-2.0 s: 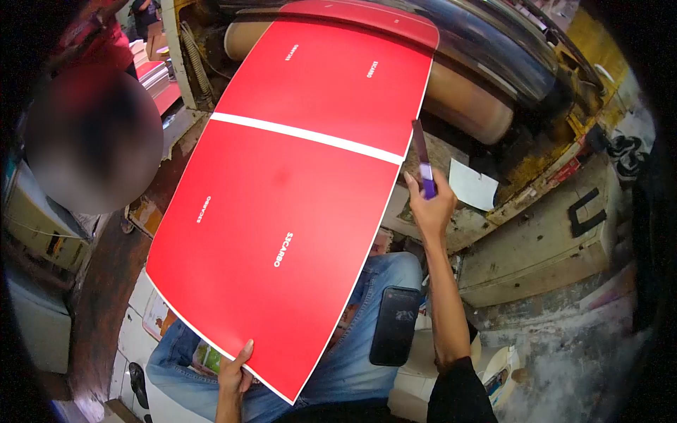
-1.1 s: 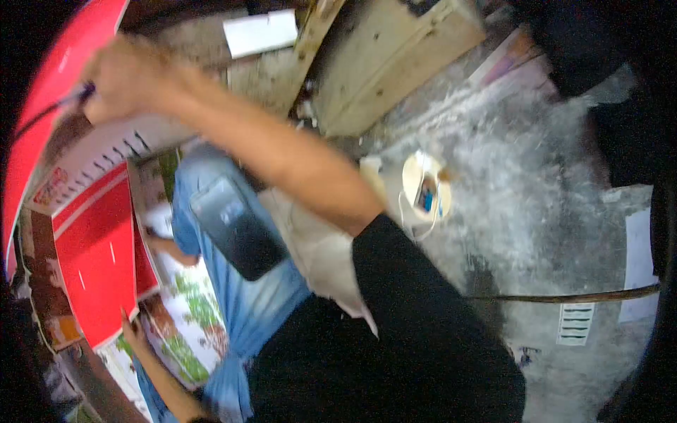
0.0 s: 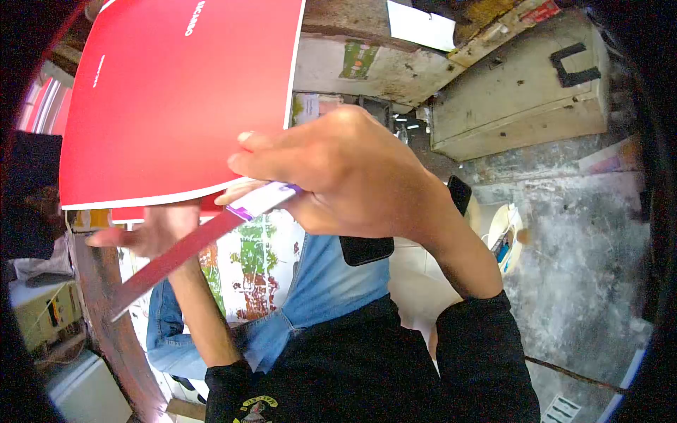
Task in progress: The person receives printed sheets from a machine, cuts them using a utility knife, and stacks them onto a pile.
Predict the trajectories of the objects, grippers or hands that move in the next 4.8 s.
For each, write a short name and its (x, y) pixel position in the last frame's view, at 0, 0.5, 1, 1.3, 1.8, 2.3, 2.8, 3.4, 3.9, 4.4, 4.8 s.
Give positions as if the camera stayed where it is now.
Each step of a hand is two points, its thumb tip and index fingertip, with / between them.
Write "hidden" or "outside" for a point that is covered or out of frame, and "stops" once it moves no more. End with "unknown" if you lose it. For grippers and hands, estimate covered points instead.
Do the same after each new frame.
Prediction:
utility knife with purple handle: (235, 215) (452, 165) (426, 167) (397, 52) outside outside outside (286, 63) outside outside hidden
red printed sheet: (180, 95) (182, 145) (177, 161) (163, 168) (136, 148) (100, 224) (123, 116) hidden hidden hidden hidden
red printed sheet: hidden hidden outside outside outside outside outside outside (171, 34) (170, 58) (161, 103)
left hand: (106, 233)/(150, 155) (162, 236)/(162, 213) (184, 285)/(174, 269) (194, 305)/(183, 287) (154, 332)/(148, 307) (149, 361)/(133, 345) (134, 148)/(126, 163) (96, 106)/(137, 53) (132, 136)/(137, 136) (137, 200)/(139, 193) (164, 243)/(160, 235)
right hand: (282, 200)/(281, 180) (412, 180)/(414, 170) (394, 189)/(400, 178) (400, 39)/(389, 39) outside outside outside (310, 50)/(254, 14) outside outside outside

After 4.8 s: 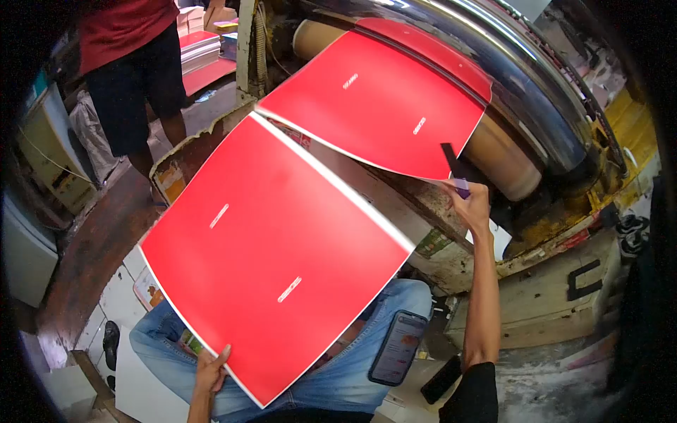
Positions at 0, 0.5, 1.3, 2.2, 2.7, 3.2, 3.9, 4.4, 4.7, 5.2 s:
utility knife with purple handle: (457, 177) (423, 229) (449, 310) (430, 353) (453, 307) (438, 259) (463, 226) (497, 226) (498, 237) (488, 282)
red printed sheet: (264, 254) (244, 226) (345, 151) (345, 151) (345, 151) (345, 151) (345, 151) (345, 151) (345, 151) hidden
red printed sheet: (381, 108) (334, 141) (341, 182) (296, 248) (282, 273) (286, 270) (290, 262) (226, 256) (236, 227) (287, 251)
red printed sheet: hidden hidden (441, 123) (441, 123) (441, 123) (441, 123) (429, 118) (427, 113) (424, 114) (440, 112)
left hand: (230, 351)/(226, 340) (234, 266)/(223, 259) (310, 232)/(308, 217) (258, 305)/(251, 285) (235, 333)/(224, 316) (225, 358)/(219, 339) (211, 363)/(199, 345) (168, 324)/(162, 315) (202, 282)/(198, 274) (226, 189)/(251, 180)
right hand: (446, 187)/(442, 184) (418, 230)/(414, 221) (422, 302)/(428, 290) (395, 368)/(408, 356) (454, 301)/(456, 292) (439, 249)/(433, 247) (458, 230)/(452, 212) (477, 229)/(476, 212) (478, 239)/(475, 219) (473, 283)/(465, 260)

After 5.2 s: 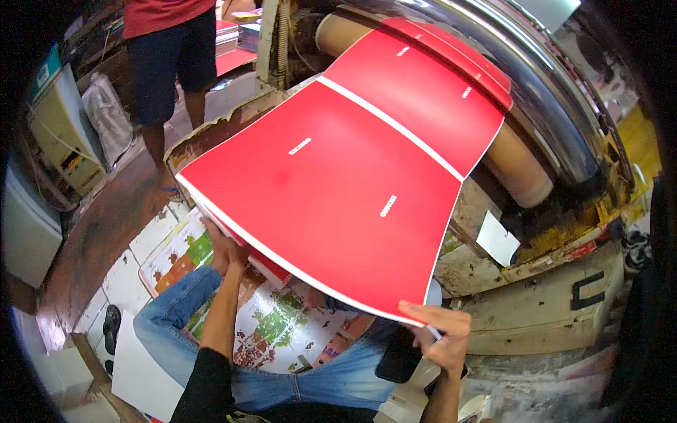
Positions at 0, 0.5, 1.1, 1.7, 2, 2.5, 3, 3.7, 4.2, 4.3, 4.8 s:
utility knife with purple handle: (432, 330) (387, 309) (457, 231) (472, 186) (441, 214) (434, 281) (360, 338) (463, 218) (458, 225) (468, 210) (469, 201)
red printed sheet: (270, 270) hidden hidden (322, 170) (322, 170) hidden hidden hidden hidden hidden hidden
red printed sheet: (338, 190) (313, 218) (308, 242) (267, 250) (254, 233) (254, 222) hidden hidden hidden hidden (360, 144)
red printed sheet: (423, 90) (423, 90) (423, 90) (413, 96) (371, 131) (430, 98) (372, 172) (319, 224) (335, 196) (338, 202) (294, 224)
left hand: (210, 219)/(233, 206) (269, 296)/(266, 283) (243, 326)/(238, 306) (204, 330)/(193, 313) (224, 274)/(216, 264) (257, 232)/(227, 218) (311, 308)/(309, 281) (272, 308)/(262, 293) (286, 312)/(266, 298) (276, 319)/(256, 304) (235, 348)/(212, 329)
right hand: (419, 326)/(406, 307) (401, 317)/(389, 308) (448, 238)/(456, 230) (457, 193)/(456, 186) (428, 222)/(425, 212) (432, 282)/(420, 258) (375, 345)/(362, 314) (466, 209)/(460, 205) (459, 206)/(451, 207) (464, 207)/(457, 205) (475, 205)/(466, 184)

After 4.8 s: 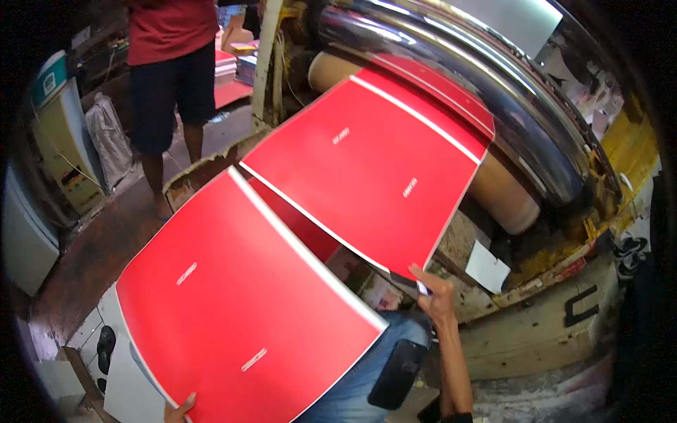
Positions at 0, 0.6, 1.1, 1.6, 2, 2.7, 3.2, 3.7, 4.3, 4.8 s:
utility knife with purple handle: (417, 286) (396, 324) (366, 351) (350, 363) (400, 306) (472, 217) (461, 222) (448, 270) (429, 297) (498, 162)
red printed sheet: (233, 312) (229, 254) (205, 201) (205, 201) (205, 201) (205, 201) (205, 201) hidden hidden hidden
red printed sheet: (365, 169) (313, 179) (290, 191) (292, 207) (298, 232) (320, 231) (250, 253) (258, 236) hidden hidden
red printed sheet: (428, 106) (428, 106) (428, 106) (428, 106) (428, 106) (428, 106) (399, 119) (384, 120) (393, 127) (405, 130)
left hand: (195, 398)/(180, 379) (239, 282)/(232, 276) (280, 306)/(292, 282) (295, 309)/(291, 296) (281, 326)/(277, 317) (263, 350)/(252, 332) (214, 380)/(199, 363) (258, 271)/(249, 266) (360, 250)/(364, 243) (385, 244)/(363, 242)
right hand: (424, 288)/(413, 268) (397, 323)/(384, 304) (376, 350)/(359, 335) (353, 369)/(341, 348) (403, 318)/(400, 307) (466, 223)/(469, 217) (463, 227)/(450, 207) (447, 272)/(436, 250) (439, 297)/(428, 272) (500, 153)/(492, 156)

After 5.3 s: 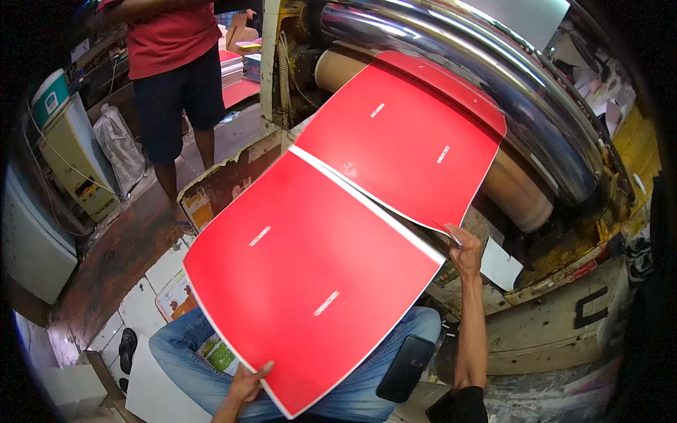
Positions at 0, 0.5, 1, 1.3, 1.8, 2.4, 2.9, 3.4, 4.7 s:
utility knife with purple handle: (455, 241) (468, 257) (451, 287) (438, 307) (503, 217) (523, 182) (496, 159) (502, 190) (543, 314)
red printed sheet: (301, 270) (280, 245) (284, 231) (299, 255) (299, 255) (299, 255) (299, 255) (299, 255) hidden
red printed sheet: (404, 143) (406, 141) (396, 153) (397, 163) (383, 201) (391, 220) (312, 246) (138, 390) (209, 415)
red printed sheet: hidden hidden (452, 102) (452, 102) (452, 102) (452, 102) (453, 103) (446, 119) (382, 179)
left hand: (273, 367)/(265, 353) (271, 295)/(265, 288) (319, 291)/(303, 264) (403, 255)/(400, 247) (374, 294)/(370, 280) (370, 313)/(362, 300) (263, 335)/(253, 320) (143, 367)/(135, 364) (364, 263)/(344, 237)
right hand: (454, 241)/(448, 224) (464, 252)/(457, 232) (448, 292)/(441, 265) (440, 311)/(434, 286) (506, 206)/(499, 204) (508, 179)/(521, 169) (500, 171)/(490, 152) (503, 201)/(493, 176) (513, 318)/(518, 311)

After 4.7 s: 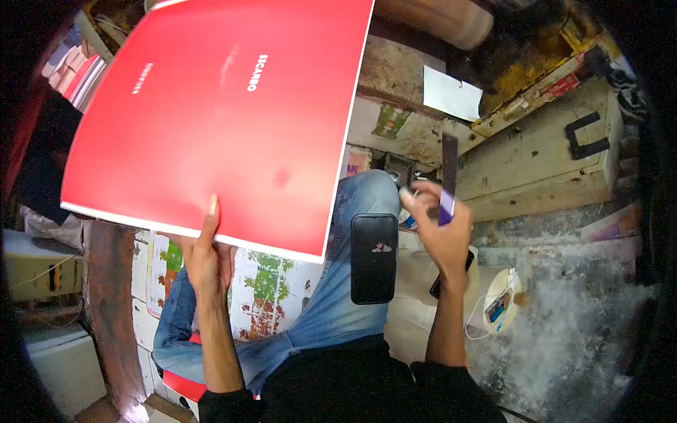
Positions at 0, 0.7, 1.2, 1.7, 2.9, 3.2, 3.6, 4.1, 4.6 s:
utility knife with purple handle: (447, 190) (417, 260) (420, 262) (420, 211) (371, 136) (393, 107) (394, 125) (386, 51) (405, 53)
red printed sheet: (217, 116) (208, 171) (222, 210) (217, 211) (206, 222) (214, 236) (221, 240) (185, 283) (212, 131)
red printed sheet: hidden hidden hidden (268, 30) (268, 30) (268, 30) (268, 30) (268, 23) (262, 17)
left hand: (210, 208)/(196, 190) (194, 291)/(180, 272) (202, 325)/(187, 307) (198, 338)/(194, 324) (176, 348)/(172, 327) (180, 352)/(175, 338) (173, 357)/(168, 341) (178, 364)/(169, 354) (220, 159)/(215, 159)
right hand: (405, 202)/(414, 191) (380, 271)/(391, 261) (396, 262)/(395, 263) (380, 224)/(395, 218) (358, 124)/(353, 133) (380, 98)/(367, 107) (370, 128)/(372, 124) (370, 49)/(366, 38) (381, 59)/(371, 38)

